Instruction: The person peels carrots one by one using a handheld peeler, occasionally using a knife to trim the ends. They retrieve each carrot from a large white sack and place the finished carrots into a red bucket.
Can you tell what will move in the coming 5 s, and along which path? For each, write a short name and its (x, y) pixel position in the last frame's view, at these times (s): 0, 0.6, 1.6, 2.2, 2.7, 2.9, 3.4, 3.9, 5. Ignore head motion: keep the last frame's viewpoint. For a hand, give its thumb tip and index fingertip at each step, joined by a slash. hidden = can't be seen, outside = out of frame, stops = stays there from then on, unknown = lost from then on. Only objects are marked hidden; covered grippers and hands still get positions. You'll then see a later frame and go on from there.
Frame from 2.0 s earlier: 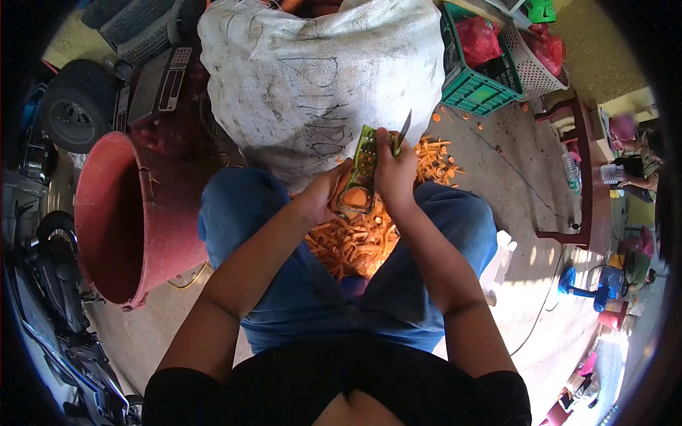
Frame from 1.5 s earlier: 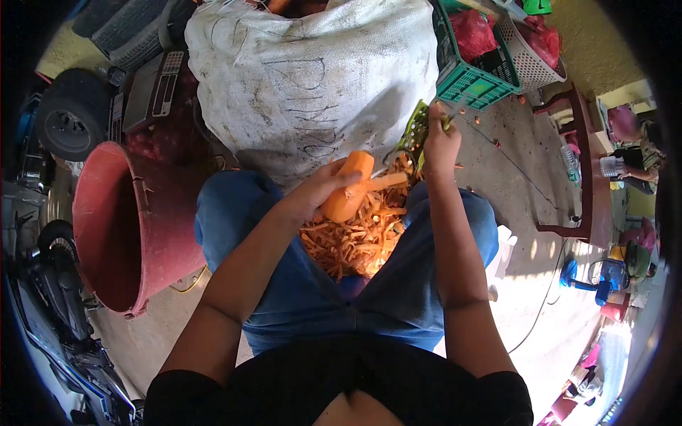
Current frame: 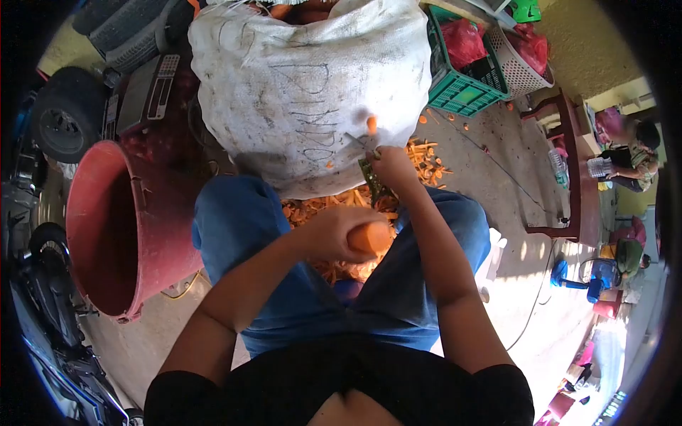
orange carrot: (365, 237) (335, 174) (331, 158) (336, 150) (337, 154) (342, 164) (346, 174) (382, 247) (128, 247)
green handheld peeler: (372, 181) (352, 214) (362, 197) (362, 194) (369, 195) (371, 200) (376, 207) (362, 191) (399, 184)
small green-handled knife: (362, 146) (349, 149) (363, 159) (356, 157) (366, 157) (369, 165) (370, 167) (355, 153) (401, 146)
left hand: (375, 256)/(385, 225) (338, 178)/(329, 148) (345, 178)/(339, 161) (346, 167)/(342, 159) (347, 176)/(343, 161) (351, 189)/(350, 162) (354, 202)/(354, 169) (370, 255)/(379, 220) (114, 195)/(92, 180)
right hand: (371, 160)/(377, 159) (335, 177)/(328, 170) (353, 162)/(360, 167) (352, 164)/(349, 154) (360, 166)/(365, 164) (363, 171)/(365, 165) (365, 172)/(370, 167) (357, 163)/(366, 165) (397, 152)/(407, 161)

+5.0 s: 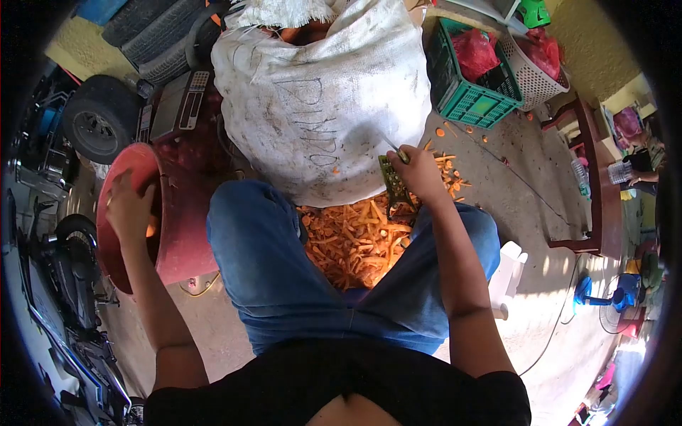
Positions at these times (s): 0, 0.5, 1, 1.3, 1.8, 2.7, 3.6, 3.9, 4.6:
large orange carrot: hidden hidden hidden (319, 24) (270, 31) (336, 203) (335, 199) (335, 200) (334, 210)
green handheld peeler: (394, 185) (392, 181) (398, 164) (399, 161) (397, 171) (395, 174) (371, 177) (345, 192) (348, 189)
small green-handled knife: (395, 149) (390, 148) (392, 131) (394, 127) (403, 140) (421, 153) (407, 145) (380, 155) (382, 153)
left hand: (144, 183)/(126, 169) (306, 34)/(306, 29) (327, 33)/(322, 31) (311, 31)/(308, 22) (231, 34)/(241, 12) (297, 190)/(326, 182) (324, 175)/(345, 179) (328, 181)/(353, 180) (336, 182)/(353, 189)
right hand: (390, 155)/(403, 164) (389, 155)/(401, 158) (393, 138)/(402, 141) (394, 132)/(404, 138) (397, 142)/(406, 150) (400, 147)/(394, 156) (388, 140)/(377, 145) (355, 156)/(358, 157) (357, 155)/(357, 158)

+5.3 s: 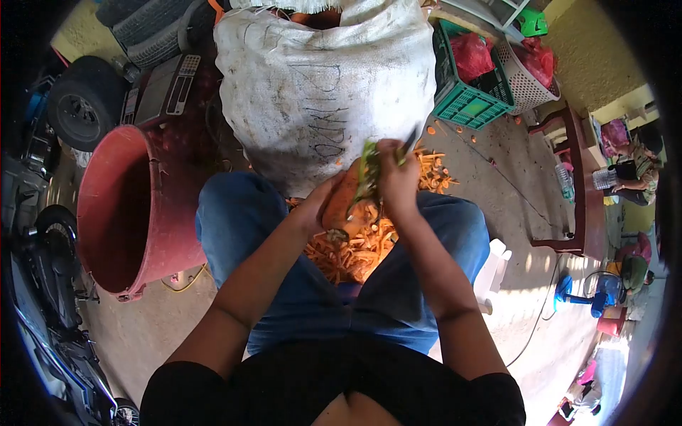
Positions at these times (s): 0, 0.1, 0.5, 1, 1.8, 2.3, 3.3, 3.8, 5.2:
large orange carrot: (346, 200) (342, 211) (351, 212) (348, 219) (354, 233) (346, 219) (350, 224) (343, 221) (337, 192)
green handheld peeler: (365, 178) (346, 192) (427, 151) (374, 165) (419, 150) (348, 191) (424, 147) (363, 175) (360, 180)
small green-handled knife: (407, 145) (374, 166) (467, 143) (406, 145) (446, 140) (371, 162) (456, 139) (395, 151) (401, 149)
left hand: (345, 174)/(362, 183) (344, 173)/(362, 181) (351, 184)/(362, 198) (350, 186)/(363, 199) (359, 198)/(370, 212) (342, 179)/(358, 189) (347, 186)/(363, 202) (345, 178)/(359, 189) (330, 167)/(357, 175)
right hand: (381, 145)/(377, 149) (362, 159)/(362, 156) (453, 126)/(447, 131) (394, 135)/(392, 138) (437, 128)/(435, 137) (359, 155)/(362, 158) (447, 126)/(441, 131) (382, 140)/(382, 141) (377, 143)/(371, 149)

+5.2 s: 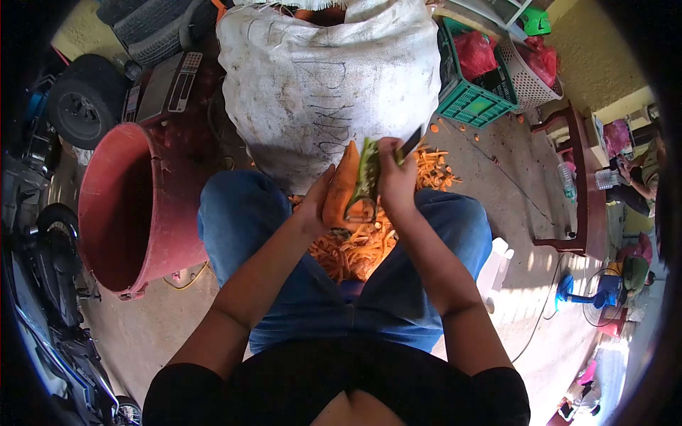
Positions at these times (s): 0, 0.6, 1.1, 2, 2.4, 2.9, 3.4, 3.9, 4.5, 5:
large orange carrot: (342, 190) (341, 188) (358, 210) (343, 190) (354, 192) (352, 201) (345, 204) (352, 200) (357, 214) (346, 225)
green handheld peeler: (365, 178) (361, 184) (430, 150) (361, 182) (393, 163) (379, 174) (361, 181) (392, 164) (405, 150) (425, 147)
small green-handled knife: (407, 147) (401, 152) (467, 140) (404, 150) (443, 139) (422, 141) (395, 143) (434, 137) (443, 128) (456, 132)
left hand: (335, 164)/(362, 172) (335, 167)/(366, 162) (353, 180)/(369, 189) (346, 180)/(365, 163) (345, 174)/(360, 181) (353, 167)/(375, 169) (358, 185)/(372, 174) (351, 176)/(366, 182) (360, 182)/(373, 198) (349, 192)/(364, 206)
right hand: (383, 140)/(376, 147) (374, 148)/(370, 152) (456, 125)/(448, 128) (377, 148)/(374, 154) (418, 132)/(410, 135) (396, 138)/(389, 144) (376, 144)/(375, 150) (414, 132)/(406, 137) (427, 124)/(422, 133) (444, 123)/(435, 133)

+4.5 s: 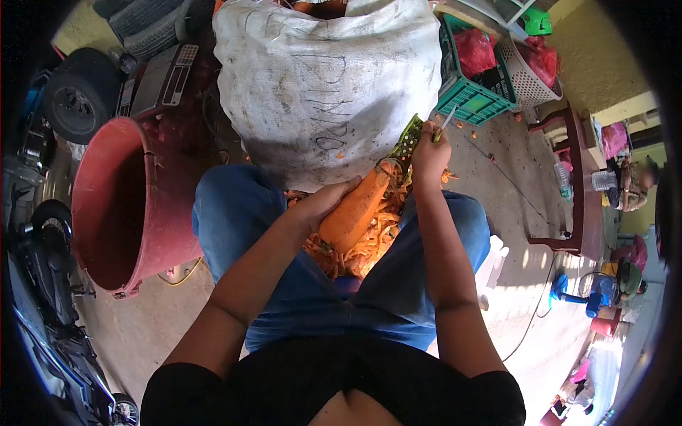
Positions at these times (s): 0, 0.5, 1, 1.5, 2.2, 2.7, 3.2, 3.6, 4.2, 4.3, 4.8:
large orange carrot: (355, 211) (343, 223) (338, 191) (337, 201) (345, 209) (341, 221) (346, 213) (338, 203) (342, 201) stops
green handheld peeler: (404, 147) (424, 144) (389, 157) (389, 162) (389, 163) (356, 180) (408, 152) (385, 191) (381, 211) (379, 211) (374, 229)
small green-handled knife: (443, 126) (456, 130) (415, 122) (414, 127) (427, 130) (386, 154) (446, 124) (372, 167) (362, 182) (361, 180) (348, 166)
left hand: (358, 179)/(371, 195) (347, 189)/(362, 203) (348, 177)/(350, 172) (357, 193)/(353, 180) (352, 171)/(362, 184) (345, 167)/(362, 180) (358, 185)/(367, 194) (357, 195)/(352, 180) (360, 204)/(357, 183) (361, 206)/(358, 185) (361, 200)/(360, 190)
right hand: (427, 121)/(422, 130) (444, 121)/(434, 131) (398, 124)/(399, 131) (398, 130)/(399, 136) (406, 127)/(401, 136) (374, 146)/(373, 149) (429, 123)/(427, 129) (382, 157)/(387, 155) (375, 187)/(373, 178) (371, 186)/(371, 178) (340, 204)/(337, 194)

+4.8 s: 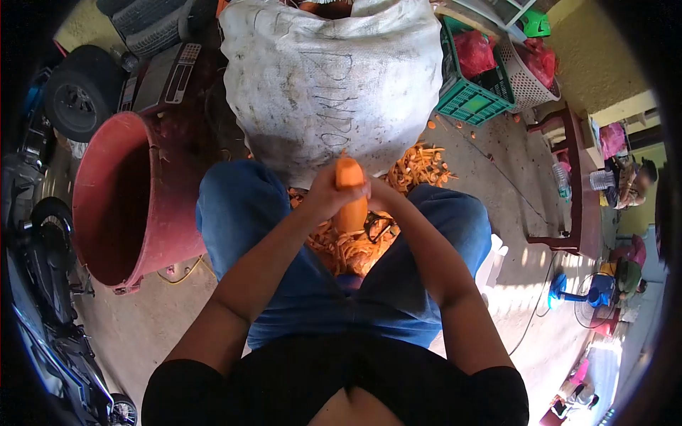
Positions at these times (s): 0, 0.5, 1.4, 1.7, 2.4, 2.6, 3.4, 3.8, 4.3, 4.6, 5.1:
large orange carrot: (351, 195) (321, 168) (357, 174) (353, 162) (353, 169) (354, 169) (392, 212) (325, 165) (317, 177) (339, 176) (130, 177)
green handheld peeler: (377, 224) (356, 221) (387, 194) (381, 188) (383, 205) (381, 203) (364, 176) (376, 214) (367, 206) (381, 213) (422, 182)
small green-handled knife: (352, 161) (341, 149) (393, 133) (389, 145) (375, 162) (375, 158) (359, 177) (353, 184) (366, 168) (368, 173) (441, 150)
left hand: (367, 193)/(365, 183) (303, 139)/(307, 135) (346, 193)/(341, 172) (354, 195)/(353, 165) (353, 205)/(354, 174) (356, 201)/(353, 162) (383, 238)/(391, 195) (333, 195)/(329, 154) (326, 206)/(316, 164) (347, 209)/(339, 169) (130, 198)/(114, 187)
right hand: (344, 199)/(341, 189) (329, 182)/(319, 174) (379, 146)/(373, 151) (378, 144)/(378, 149) (377, 168)/(382, 163) (375, 164)/(379, 159) (366, 174)/(371, 174) (368, 194)/(372, 193) (364, 173)/(365, 166) (376, 179)/(376, 168) (432, 147)/(431, 149)

